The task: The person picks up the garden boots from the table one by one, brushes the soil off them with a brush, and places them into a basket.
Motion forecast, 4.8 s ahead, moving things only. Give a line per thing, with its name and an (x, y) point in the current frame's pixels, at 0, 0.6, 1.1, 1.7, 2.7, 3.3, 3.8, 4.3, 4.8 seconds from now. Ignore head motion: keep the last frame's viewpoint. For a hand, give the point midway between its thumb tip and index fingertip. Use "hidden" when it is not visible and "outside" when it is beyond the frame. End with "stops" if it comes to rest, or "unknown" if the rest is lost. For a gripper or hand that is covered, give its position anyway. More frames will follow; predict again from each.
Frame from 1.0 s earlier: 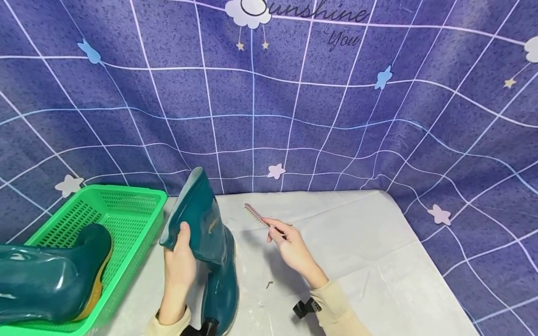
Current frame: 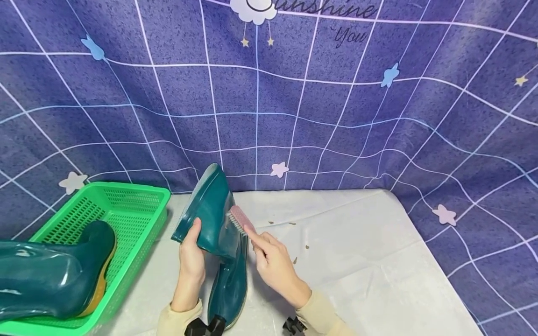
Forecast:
pink scrub brush: (245, 229) (241, 234) (249, 229) (244, 229) (246, 231) (239, 232) (241, 236) (245, 231) (235, 237)
right hand: (247, 234) (242, 237) (247, 233) (248, 234) (244, 236) (241, 238) (242, 240) (241, 240) (238, 243)

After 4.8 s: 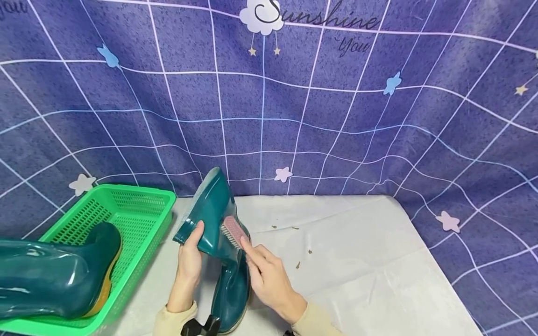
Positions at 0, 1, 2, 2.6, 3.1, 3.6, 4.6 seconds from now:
teal rubber boot: (221, 249) (221, 248) (222, 249) (230, 251) (224, 248) (209, 242) (212, 263)
pink scrub brush: (240, 239) (252, 256) (260, 236) (273, 230) (276, 226) (287, 216) (287, 216)
left hand: (195, 216) (197, 216) (199, 215) (227, 237) (206, 230) (180, 223) (190, 221)
right hand: (243, 246) (252, 262) (256, 239) (267, 230) (270, 226) (281, 219) (282, 218)

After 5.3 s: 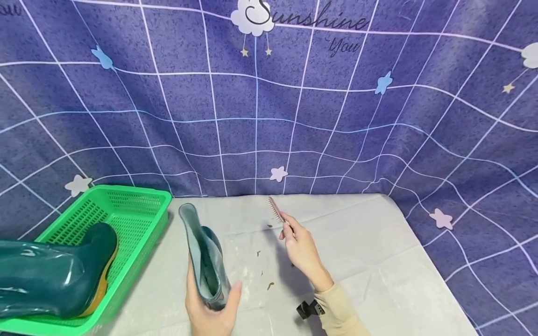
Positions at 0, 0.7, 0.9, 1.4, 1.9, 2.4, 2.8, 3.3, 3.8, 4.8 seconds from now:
teal rubber boot: (208, 261) (201, 254) (203, 245) (212, 232) (209, 231) (206, 231) (202, 229) (185, 228) (171, 227) (144, 224)
pink scrub brush: (281, 216) (281, 216) (281, 216) (279, 217) (280, 217) (280, 218) (282, 217) (287, 219) (290, 222) (290, 228)
left hand: (207, 266) (183, 256) (186, 243) (206, 238) (209, 242) (199, 241) (192, 237) (169, 233) (155, 232) (122, 231)
right hand: (276, 217) (276, 217) (276, 217) (275, 217) (275, 218) (275, 218) (278, 217) (283, 220) (285, 224) (286, 230)

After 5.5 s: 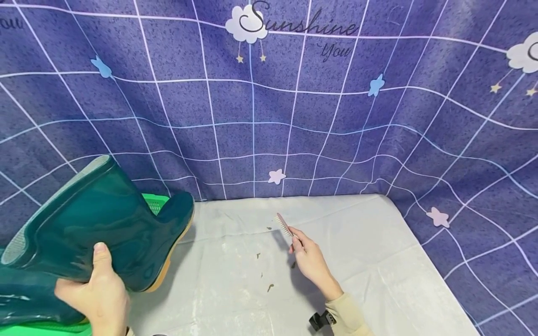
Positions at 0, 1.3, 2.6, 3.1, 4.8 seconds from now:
teal rubber boot: (105, 229) (81, 236) (69, 244) (71, 248) hidden
pink scrub brush: (288, 230) (287, 233) (284, 236) stops
left hand: (79, 246) (30, 260) (11, 269) (19, 275) unknown

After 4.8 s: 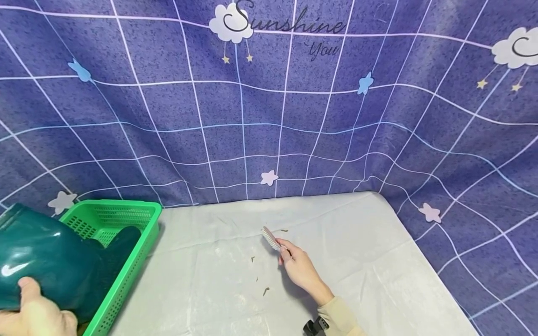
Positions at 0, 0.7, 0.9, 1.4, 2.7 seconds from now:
pink scrub brush: (277, 242) (274, 243) (274, 243) (274, 242) (337, 266)
right hand: (273, 243) (271, 244) (270, 245) (271, 244) (336, 273)

